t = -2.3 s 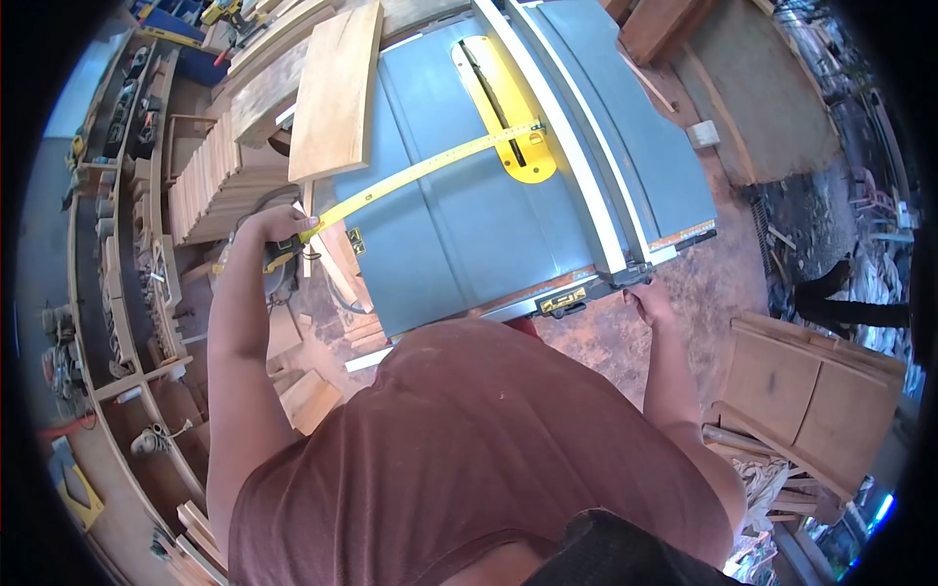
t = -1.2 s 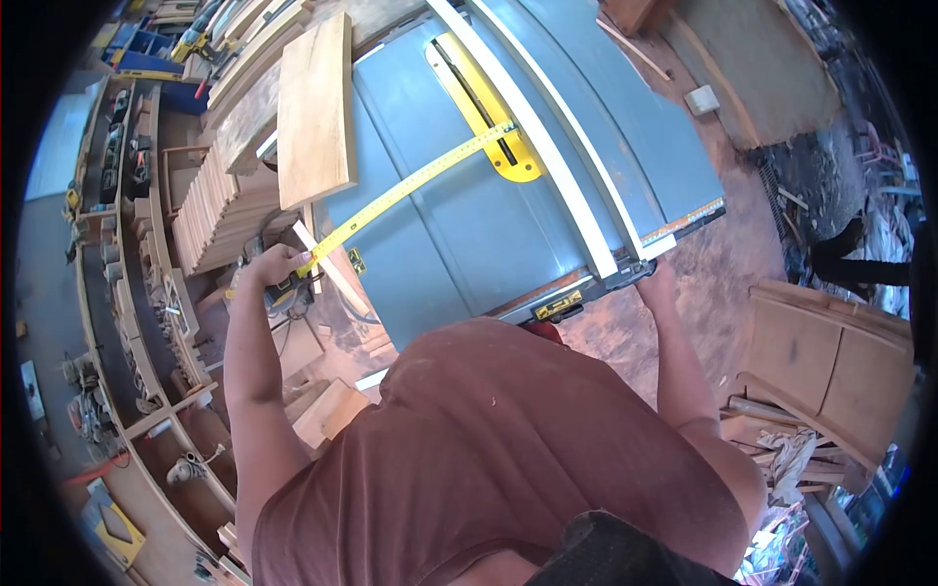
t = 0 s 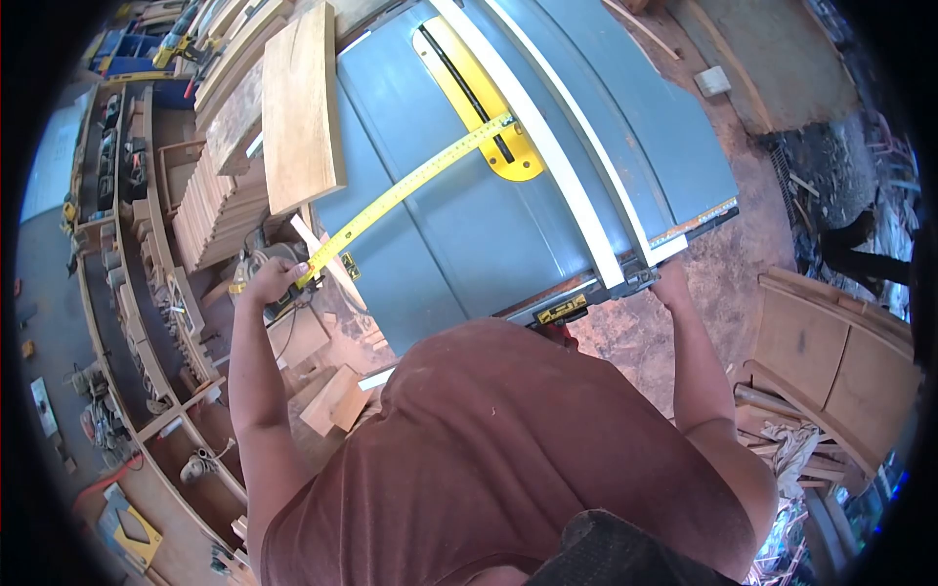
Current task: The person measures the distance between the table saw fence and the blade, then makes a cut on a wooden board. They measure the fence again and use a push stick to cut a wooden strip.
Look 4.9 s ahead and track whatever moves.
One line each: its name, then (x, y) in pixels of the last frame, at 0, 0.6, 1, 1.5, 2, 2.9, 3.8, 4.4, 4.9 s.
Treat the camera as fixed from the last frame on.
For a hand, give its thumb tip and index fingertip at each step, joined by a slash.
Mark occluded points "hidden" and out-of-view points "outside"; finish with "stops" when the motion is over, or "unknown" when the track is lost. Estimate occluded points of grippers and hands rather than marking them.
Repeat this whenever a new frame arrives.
yellow tape measure: (289, 290) (287, 293) (284, 295) (282, 294) (282, 311) (268, 300) (281, 298) stops
table saw rip fence: (560, 132) (559, 128) (551, 110) stops
right hand: (641, 258)/(647, 245) (639, 262)/(645, 252) (710, 209)/(701, 201) (689, 179)/(680, 177) (604, 315)/(613, 311) (626, 340)/(631, 338) (636, 326)/(641, 324) (628, 319)/(633, 317) (631, 308)/(635, 306)

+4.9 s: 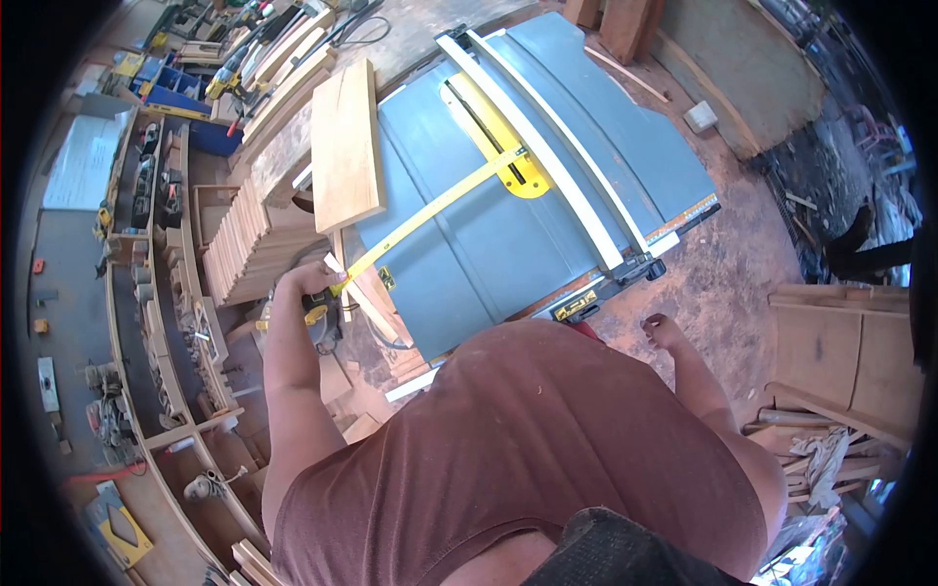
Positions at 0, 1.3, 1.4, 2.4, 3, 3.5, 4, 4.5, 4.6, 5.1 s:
yellow tape measure: (318, 297) (371, 407) (379, 385) (378, 342) (385, 342) stops
wide light wooden board: (347, 145) (347, 145) (347, 145) (345, 157) (530, 295) (564, 314) (498, 299) (473, 189) stops
left hand: (347, 272)/(337, 280) (345, 402)/(345, 375) (353, 373)/(350, 355) (352, 334)/(342, 324) (494, 295)/(447, 263) (530, 312)/(487, 268) (470, 319)/(433, 281) (453, 232)/(423, 183) (455, 235)/(426, 186) (451, 235)/(413, 188)
right hand: (642, 320)/(646, 321) (330, 356)/(345, 345) (371, 350)/(383, 333) (334, 228)/(313, 209) (546, 409)/(530, 390) (574, 417)/(565, 399) (519, 419)/(496, 402) (547, 354)/(557, 348) (576, 344)/(577, 341) (577, 289)/(587, 283)

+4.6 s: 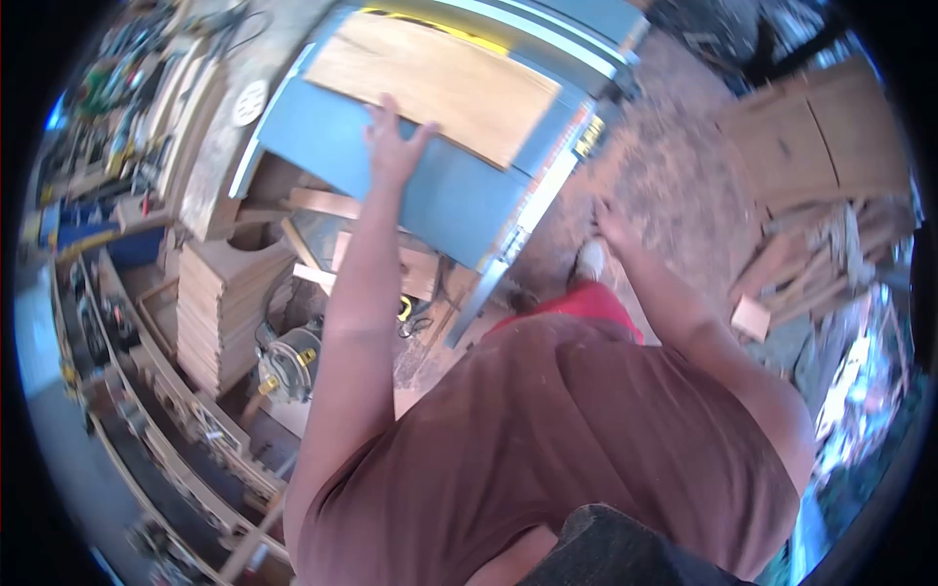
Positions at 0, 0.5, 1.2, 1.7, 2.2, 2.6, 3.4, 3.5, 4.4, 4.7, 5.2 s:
left hand: (438, 123)/(384, 94) (432, 128)/(371, 103) (432, 129)/(368, 102) (432, 131)/(371, 105) (436, 128)/(371, 103) (432, 127)/(367, 103) (433, 124)/(363, 101) (434, 126)/(363, 103) (295, 110)/(270, 114) stops
right hand: (597, 197)/(594, 198) (565, 154)/(570, 147) (551, 181)/(560, 171) (563, 167)/(566, 159) (556, 158)/(547, 163) (559, 159)/(557, 158) (572, 161)/(571, 154) (567, 173)/(563, 166) (200, 127)/(204, 122) (183, 124)/(182, 113) (180, 125)/(177, 104)

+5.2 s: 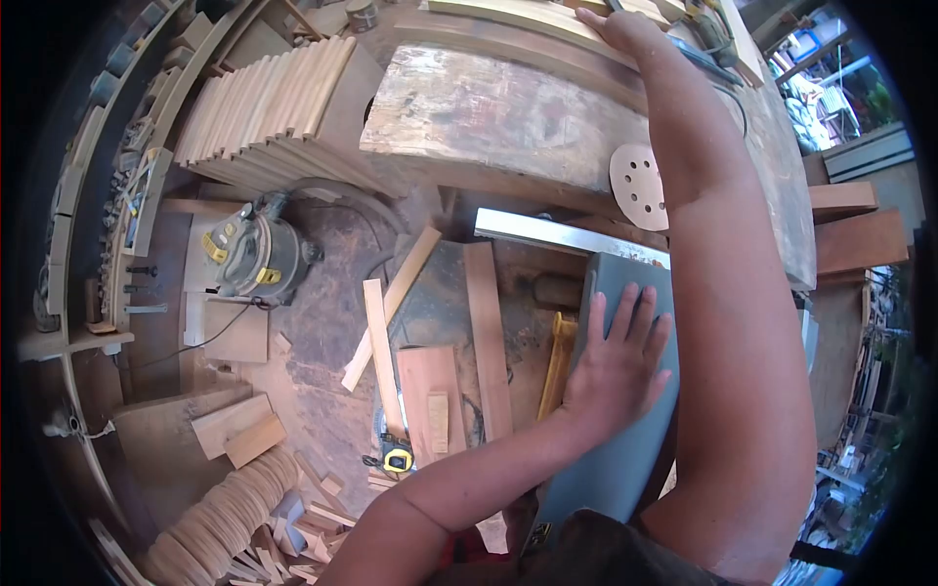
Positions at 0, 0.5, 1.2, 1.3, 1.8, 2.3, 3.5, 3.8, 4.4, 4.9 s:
wide light wooden board: (670, 481) (670, 481) (670, 481) (670, 481) (681, 492) (637, 568) stops
black push stick: (701, 62) (715, 61) (834, 496) (711, 559) (689, 565) (639, 551) outside (615, 585) (533, 534) (536, 481)
left hand: (664, 369)/(663, 312) (668, 360)/(668, 309) (673, 392)/(673, 334) (680, 452)/(682, 386) (645, 548)/(661, 507) outside outside/(637, 559) outside/(632, 569) outside/(632, 576) outside/(632, 577)
right hand: (586, 18)/(618, 2) (684, 28)/(675, 19) unknown

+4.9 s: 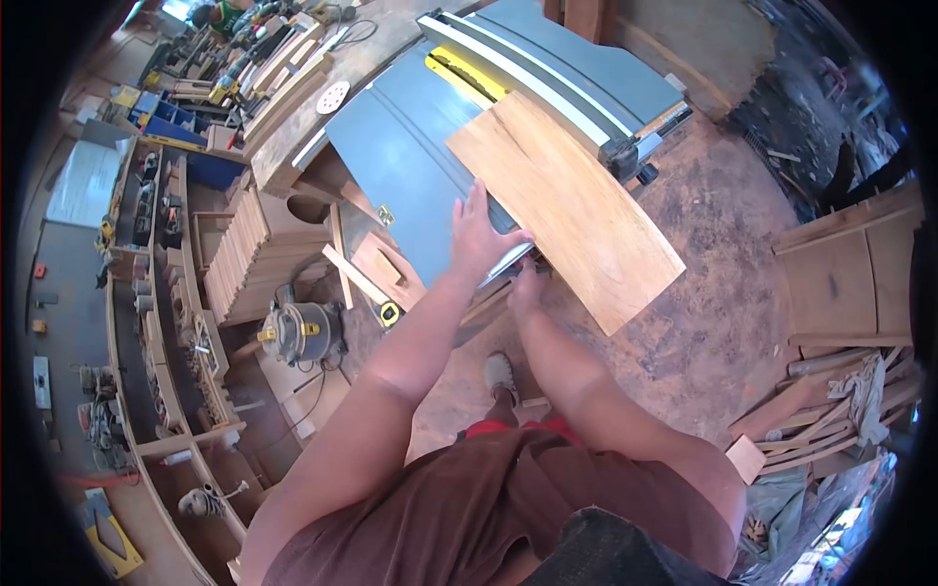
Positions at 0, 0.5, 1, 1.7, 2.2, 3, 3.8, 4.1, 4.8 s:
wide light wooden board: (567, 205) (562, 204) (563, 200) (539, 172) (514, 153) (497, 146) (473, 122) (460, 116) (438, 95)
black push stick: (519, 268) (580, 315) (666, 285) (646, 251) (620, 224) (670, 241) (618, 189) (599, 169) (557, 128)
left hand: (531, 234)/(473, 176) (529, 230)/(470, 177) (527, 223)/(466, 175) (503, 193)/(449, 151) (558, 276)/(502, 212) (544, 232)/(489, 190) (510, 200)/(465, 162) (496, 187)/(454, 154) (469, 157)/(442, 137)
right hand: (528, 250)/(529, 248) (599, 286)/(587, 287) (631, 294)/(633, 304) (603, 258)/(606, 270) (575, 226)/(579, 235) (739, 314)/(734, 277) (697, 250)/(666, 209) (685, 226)/(646, 186) (632, 169)/(606, 138)

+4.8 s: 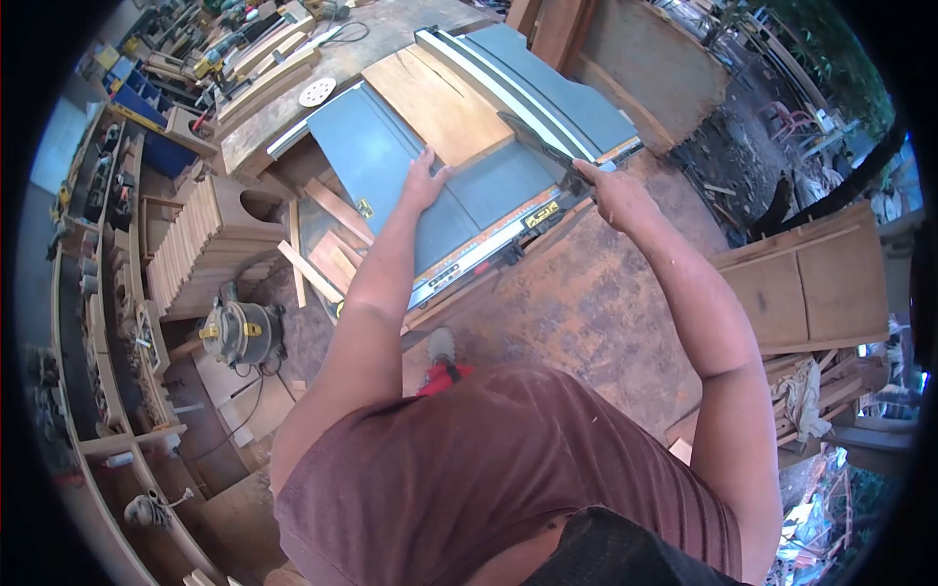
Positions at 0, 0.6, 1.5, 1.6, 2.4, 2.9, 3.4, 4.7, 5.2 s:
wide light wooden board: (437, 104) (414, 89) (384, 73) (382, 80) (378, 168) (308, 177) (267, 148) stops
black push stick: (544, 146) (524, 126) (458, 45) (465, 11) (535, 278) (612, 277) (715, 278) (567, 93) (567, 93)
narrow light wooden strip: hidden (440, 69) (379, 29) (379, 29) (379, 29) (379, 29) (379, 29) (360, 21) (302, 58)
left hand: (452, 164)/(427, 144) (429, 139)/(408, 123) (394, 115)/(381, 94) (392, 124)/(379, 102) (372, 204)/(369, 218) (286, 231)/(304, 230) (271, 163)/(274, 178) (365, 133)/(358, 123) (350, 128)/(344, 124)
right hand: (600, 185)/(581, 159) (575, 149)/(547, 128) (448, 39)/(438, 32) (442, 21)/(445, 14) (500, 267)/(494, 263) (618, 377)/(611, 382) (657, 321)/(665, 331) (384, 33)/(388, 33) (358, 78)/(357, 66)

